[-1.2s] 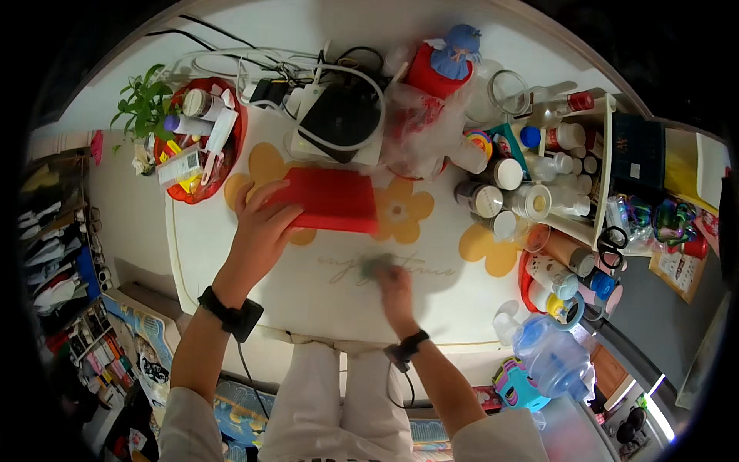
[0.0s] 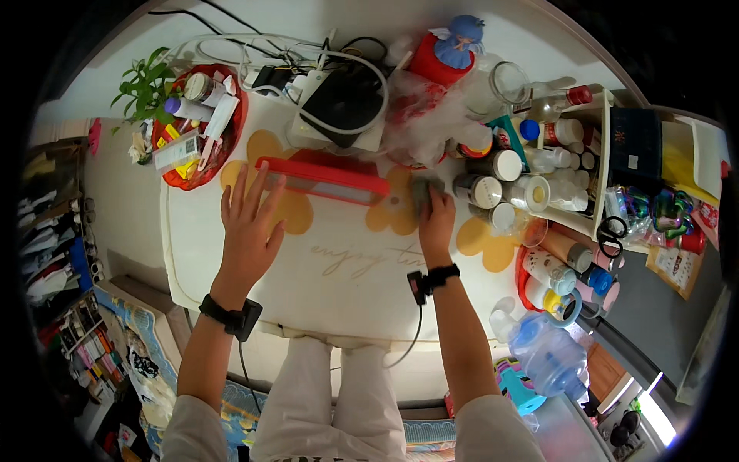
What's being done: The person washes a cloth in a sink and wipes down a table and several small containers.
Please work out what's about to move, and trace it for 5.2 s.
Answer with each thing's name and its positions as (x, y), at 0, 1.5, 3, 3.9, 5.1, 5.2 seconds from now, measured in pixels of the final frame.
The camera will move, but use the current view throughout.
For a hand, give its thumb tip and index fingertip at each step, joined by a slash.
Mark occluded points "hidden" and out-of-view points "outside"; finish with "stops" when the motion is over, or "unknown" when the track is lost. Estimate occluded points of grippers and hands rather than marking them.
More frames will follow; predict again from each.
green cloth: (425, 194) (347, 283) (280, 270) (275, 277) (270, 285) (267, 285)
left hand: (279, 221)/(282, 178) (269, 372)/(272, 355) (188, 359)/(189, 348) (118, 224)/(123, 223) (155, 165)/(157, 163) (157, 166)/(159, 164)
right hand: (426, 207)/(429, 188) (359, 298)/(354, 282) (290, 288)/(283, 271) (267, 286)/(280, 279) (261, 290)/(275, 287) (260, 290)/(273, 287)

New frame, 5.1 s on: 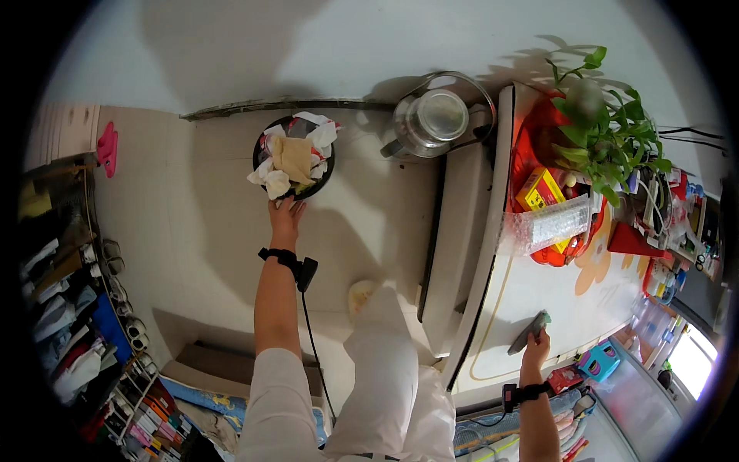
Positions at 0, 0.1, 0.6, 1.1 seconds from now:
black trash bin full of paper: (294, 157) (296, 161) (333, 204) (394, 279)
left hand: (292, 195)/(281, 191) (297, 197)/(285, 192) (318, 239)/(307, 229) (358, 296)/(355, 284)

